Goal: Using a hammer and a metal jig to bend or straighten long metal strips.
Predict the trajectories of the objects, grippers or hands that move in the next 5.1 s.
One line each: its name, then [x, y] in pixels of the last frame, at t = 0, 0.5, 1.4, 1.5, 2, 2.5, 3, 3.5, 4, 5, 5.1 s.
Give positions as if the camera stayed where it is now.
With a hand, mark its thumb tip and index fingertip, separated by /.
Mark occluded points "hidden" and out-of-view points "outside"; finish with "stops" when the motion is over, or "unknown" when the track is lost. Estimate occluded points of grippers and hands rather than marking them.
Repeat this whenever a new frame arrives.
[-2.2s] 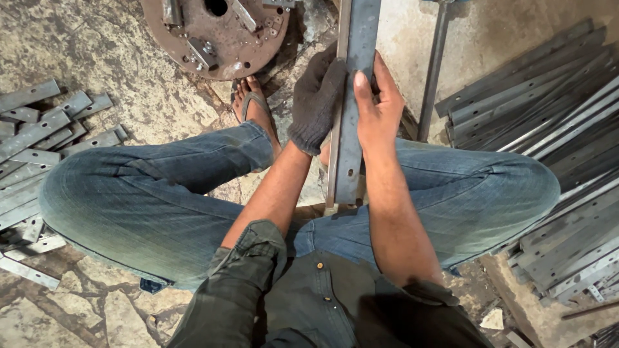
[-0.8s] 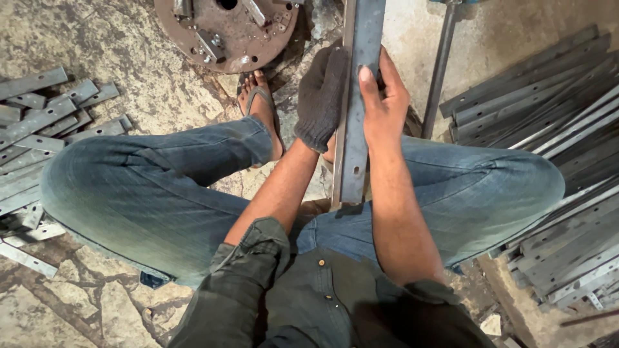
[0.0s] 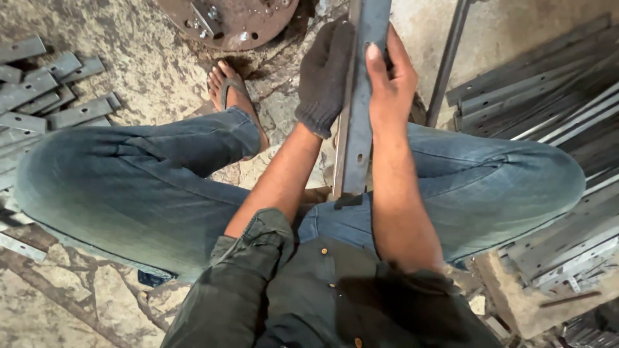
flat gray metal strip with holes: [371, 44] [374, 47] [379, 85] [383, 91] [394, 98] [391, 97] [389, 95] [388, 95] [386, 92] stops
thin square steel straightedge bar: [352, 58] [356, 61] [364, 91] [368, 96] [377, 107] [371, 114] [365, 113] [369, 108] [368, 104] [364, 103] [362, 102]
left hand: [345, 31]/[351, 20] [351, 35]/[355, 22] [359, 51]/[359, 61] [364, 58]/[359, 67] [369, 81]/[365, 85] [358, 102]/[351, 92] [352, 102]/[344, 93] [362, 83]/[355, 81] [360, 86]/[356, 82] [362, 83]/[359, 74] [361, 80]/[360, 71]
right hand: [372, 52]/[384, 22] [375, 53]/[388, 24] [391, 61]/[387, 67] [396, 64]/[396, 70] [415, 74]/[410, 95] [412, 74]/[409, 94] [408, 70]/[406, 100] [407, 68]/[403, 100] [402, 65]/[403, 97] [397, 65]/[396, 78] [396, 64]/[394, 73]

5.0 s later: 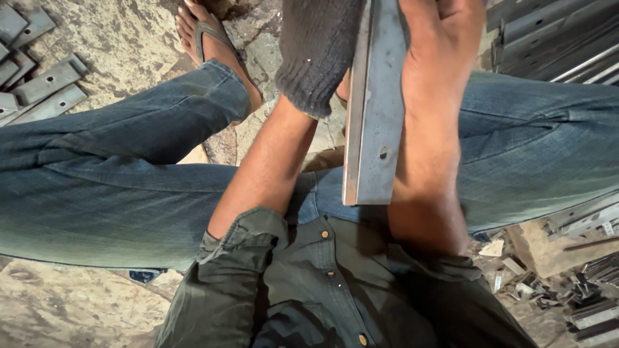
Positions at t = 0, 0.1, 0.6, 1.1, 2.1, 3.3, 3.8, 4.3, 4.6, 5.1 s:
flat gray metal strip with holes: [388, 34] [386, 34] [382, 31] [386, 30] outside outside outside outside outside outside
thin square steel straightedge bar: [363, 43] [360, 43] [359, 42] [363, 40] [362, 5] [357, 8] [356, 10] [322, 30] [331, 61] [331, 61]
left hand: [357, 15]/[353, 1] [355, 11]/outside [353, 15]/outside outside outside outside outside [319, 45]/[313, 49] [289, 7]/[289, 26] [185, 30]/[179, 15]
right hand: outside/[406, 7] outside outside/[400, 5] outside/[404, 7] outside outside outside outside outside outside

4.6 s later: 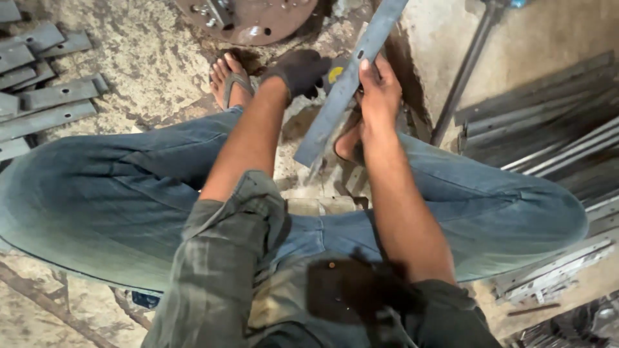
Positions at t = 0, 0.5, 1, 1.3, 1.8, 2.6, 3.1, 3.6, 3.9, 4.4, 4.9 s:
flat gray metal strip with holes: [364, 54] [266, 7] [231, 2] [236, 1] [228, 5] outside [230, 1] outside outside outside outside
blue-headed hammer with steel handle: [470, 60] [470, 60] [470, 60] [470, 60] [477, 44] [304, 24] [315, 3] [300, 8] [328, 10] outside [372, 28]
left hand: [330, 62]/[321, 75] [236, 55]/[231, 41] [205, 21]/[209, 20] [207, 23]/[209, 18] [210, 16]/[205, 11] [206, 4]/[205, 5] [209, 5]/[210, 9] [208, 6]/[209, 9] [207, 0]/[208, 6] [204, 5]/[202, 8] [211, 3]/[209, 3]
right hand: [362, 63]/[366, 51] [264, 16]/[267, 19] [311, 14]/[320, 5] [469, 53]/[516, 49] [473, 45]/[478, 54] [288, 56]/[302, 54] [293, 40]/[302, 45] [284, 36]/[298, 43] [288, 28]/[305, 20] [300, 17]/[307, 32] [357, 31]/[357, 52]

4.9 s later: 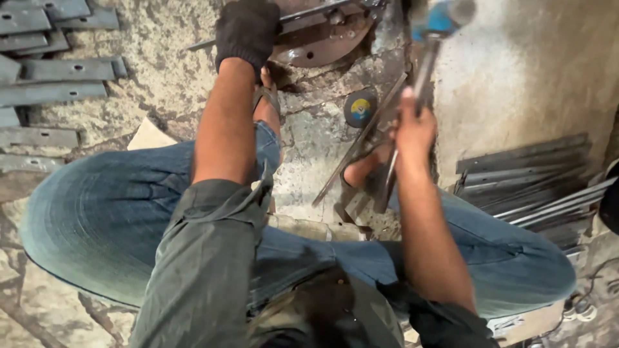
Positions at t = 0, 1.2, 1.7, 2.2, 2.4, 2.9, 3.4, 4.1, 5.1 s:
flat gray metal strip with holes: [293, 16] [446, 122] [555, 149] [511, 122] [503, 127] [475, 148] [469, 160] [480, 169] [476, 167]
thin square steel straightedge bar: [361, 138] [361, 138] [361, 138] [370, 123] [376, 129] [440, 137] [438, 168] [444, 167] [443, 165]
blue-headed hammer with steel handle: [419, 87] [469, 118] stops
left hand: [271, 21]/[267, 20] [405, 162]/[406, 155] [380, 147]/[363, 130] [369, 141]/[360, 128] [382, 141]/[371, 127] [455, 138]/[457, 107] [463, 150]/[463, 124] [466, 157]/[466, 130] [464, 154]/[462, 123]
right hand: [409, 91]/[401, 107] [463, 130]/[425, 130] [528, 171]/[503, 164] [493, 146]/[474, 142] [491, 147]/[475, 138] [470, 157]/[452, 156] [465, 169]/[449, 162] [478, 176]/[460, 171] [474, 174]/[459, 167]

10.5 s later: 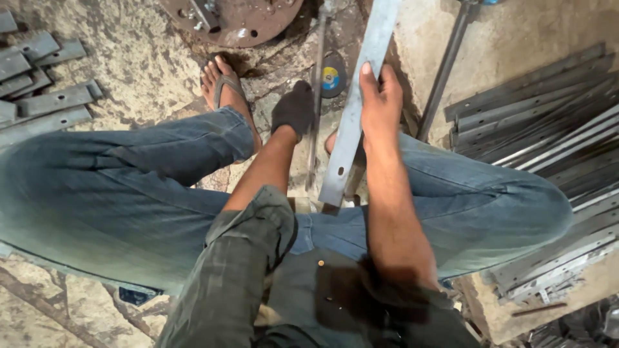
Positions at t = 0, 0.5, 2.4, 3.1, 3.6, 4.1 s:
flat gray metal strip with holes: [370, 62] [311, 32] [220, 10] [221, 12] [220, 6] [225, 12]
blue-headed hammer with steel handle: [448, 58] [448, 58] [385, 52] [263, 34] [293, 27] [287, 26]
left hand: [312, 93]/[307, 93] [269, 14]/[253, 12] [218, 13]/[217, 7] [216, 13]/[215, 10] [220, 8]/[220, 9] [213, 15]/[214, 14]
right hand: [365, 67]/[361, 74] [302, 39]/[301, 45] [373, 54]/[376, 63] [255, 47]/[278, 53] [281, 40]/[295, 50] [287, 35]/[306, 30]

